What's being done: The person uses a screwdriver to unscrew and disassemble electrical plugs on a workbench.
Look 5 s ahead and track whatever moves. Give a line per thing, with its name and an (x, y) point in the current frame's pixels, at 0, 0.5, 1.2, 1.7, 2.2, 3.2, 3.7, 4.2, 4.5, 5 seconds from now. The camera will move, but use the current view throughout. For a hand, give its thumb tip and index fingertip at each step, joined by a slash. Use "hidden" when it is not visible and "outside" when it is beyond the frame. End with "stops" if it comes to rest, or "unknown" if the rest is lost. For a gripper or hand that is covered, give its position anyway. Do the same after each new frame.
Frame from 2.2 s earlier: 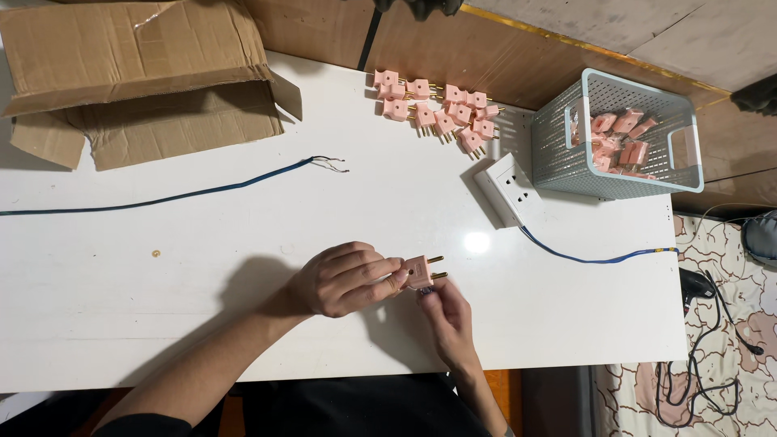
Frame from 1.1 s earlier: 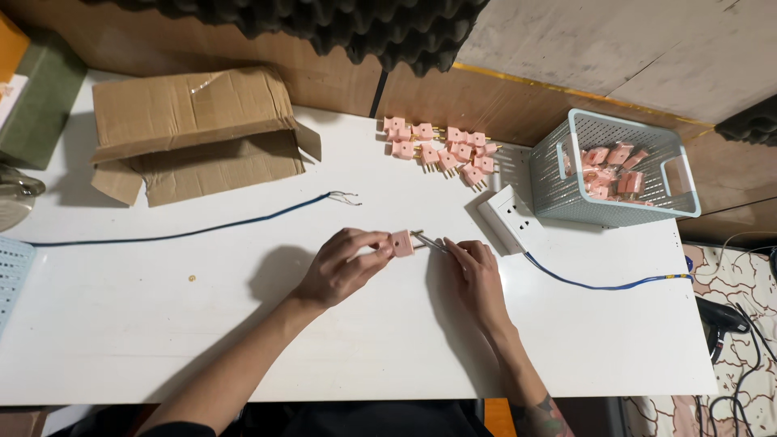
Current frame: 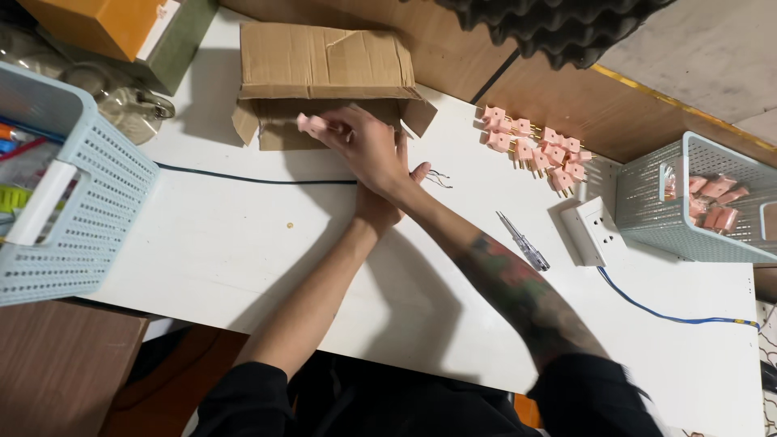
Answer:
pink plug: (312, 124) hidden hidden (287, 96) stops
blue cable with stripped ends: (291, 182) (291, 182) (291, 182) (291, 182) (303, 183) (311, 191) stops
left hand: (421, 175)/(406, 137) (431, 170)/(407, 139) (425, 166)/(406, 138) (440, 178)/(431, 168) (463, 192)/(449, 198) (475, 216)/(460, 223) stops
right hand: (309, 130)/(317, 124) (289, 94)/(306, 93) (328, 183)/(338, 146) (545, 254)/(544, 241) (530, 239)/(536, 228) (477, 227)/(476, 217) (480, 221)/(479, 216) (481, 224)/(486, 209) (476, 223)/(477, 216) (481, 221)/(483, 215)

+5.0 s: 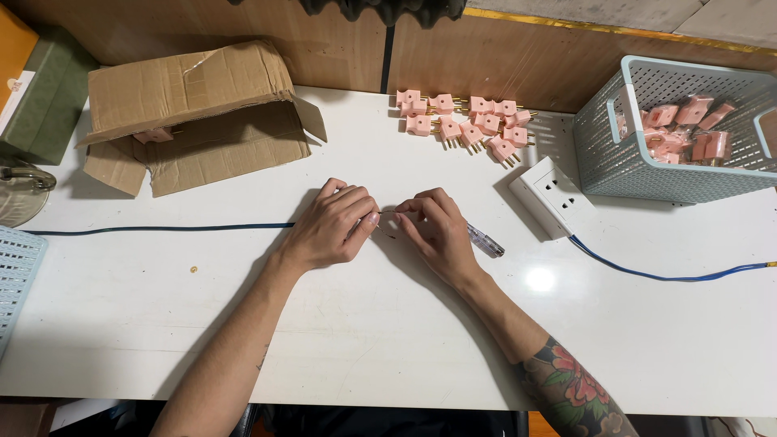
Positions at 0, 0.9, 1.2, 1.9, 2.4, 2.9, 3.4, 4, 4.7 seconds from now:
clear-handled screwdriver: (475, 234) (475, 234) (475, 234) (475, 234) (469, 228) (504, 216) (461, 244) (452, 252) (445, 257)
pink plug: (503, 148) (503, 148) (503, 148) (464, 171) (407, 220) (421, 258) stops
left hand: (377, 216)/(366, 228) (378, 207)/(368, 215) (362, 190)/(369, 172) (381, 206)/(381, 167) (414, 235)/(405, 211) (430, 267)/(425, 246) (426, 274)/(414, 252) (424, 274)/(415, 255) (426, 272)/(418, 258)
right hand: (398, 218)/(401, 210) (394, 224)/(396, 220) (431, 197)/(432, 180) (458, 186)/(477, 161) (476, 244)/(484, 215) (503, 217)/(512, 203) (465, 248)/(468, 223) (450, 258)/(456, 234) (441, 256)/(432, 245)

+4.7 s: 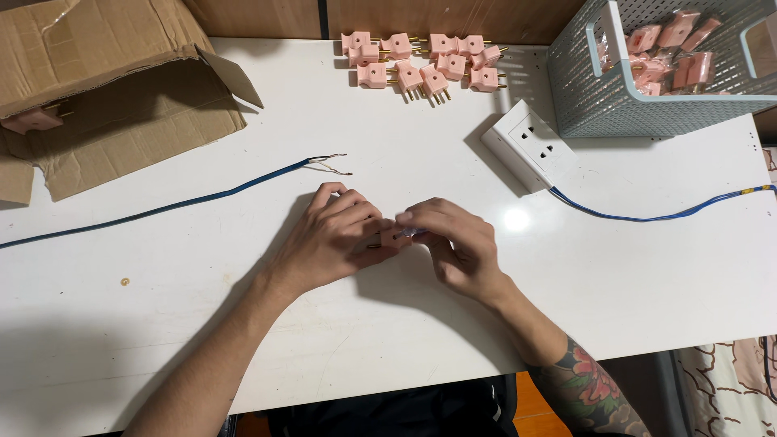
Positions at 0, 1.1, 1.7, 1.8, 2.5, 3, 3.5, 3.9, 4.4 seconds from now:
clear-handled screwdriver: (415, 232) (419, 223) (419, 229) (419, 226) (421, 225) (453, 171) (430, 190) (423, 214) (424, 218)
pink plug: (393, 237) (394, 237) (393, 238) (394, 237) (394, 237) (378, 210) (357, 189) (336, 166) (334, 157)
small dark screw: hidden hidden hidden hidden hidden hidden (360, 216) (352, 233) (352, 233)
left hand: (398, 247)/(387, 234) (399, 251)/(389, 231) (394, 253)/(390, 230) (394, 253)/(390, 230) (394, 250)/(384, 228) (367, 204)/(378, 182) (337, 174)/(368, 177) (316, 159)/(344, 158) (325, 158)/(346, 144)
right hand: (410, 232)/(398, 223) (430, 225)/(417, 199) (418, 239)/(417, 205) (428, 230)/(419, 200) (427, 229)/(427, 201) (470, 162)/(479, 136) (448, 188)/(443, 181) (436, 208)/(433, 204) (433, 213)/(432, 208)

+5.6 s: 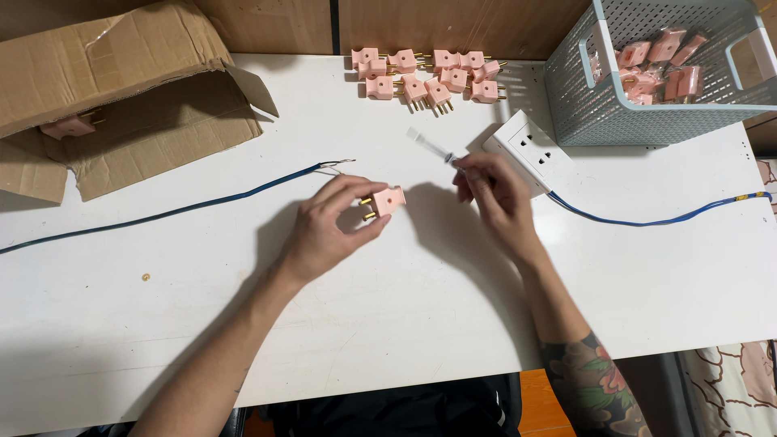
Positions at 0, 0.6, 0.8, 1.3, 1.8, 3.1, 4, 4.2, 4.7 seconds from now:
clear-handled screwdriver: (447, 157) (415, 184) (415, 187) (406, 197) (427, 183) (437, 173) (469, 159) (487, 181) (465, 207)
pink plug: (386, 202) (404, 213) (407, 215) (406, 228) (407, 224) (389, 206) (392, 239) (397, 243) (405, 253)
left hand: (386, 220)/(384, 185) (395, 222)/(406, 209) (395, 227)/(409, 210) (402, 239)/(412, 214) (385, 212)/(409, 233) (378, 204)/(379, 198) (407, 246)/(402, 203) (403, 249)/(399, 194) (410, 256)/(408, 246)
right hand: (471, 173)/(457, 162) (396, 230)/(416, 216) (398, 231)/(414, 218) (406, 232)/(410, 230) (409, 246)/(415, 191) (423, 212)/(424, 210) (467, 173)/(483, 160) (473, 173)/(480, 167) (462, 211)/(475, 169)

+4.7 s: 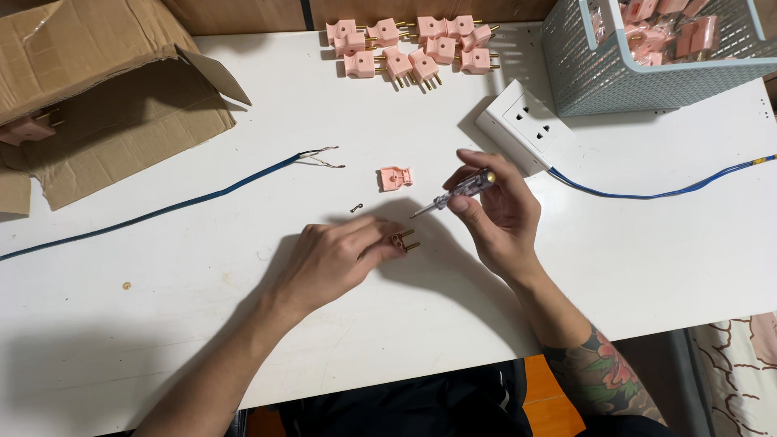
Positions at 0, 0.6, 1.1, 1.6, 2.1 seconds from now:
clear-handled screwdriver: (455, 193) (420, 224) (416, 227) (422, 223) (420, 229)
left hand: (400, 247)/(398, 236) (399, 250)/(373, 245) (402, 250)/(377, 244) (403, 248)/(386, 239) (401, 250)/(388, 238)
right hand: (452, 197)/(464, 150) (415, 235)/(417, 199) (409, 239)/(407, 205) (425, 227)/(413, 193) (433, 233)/(415, 207)

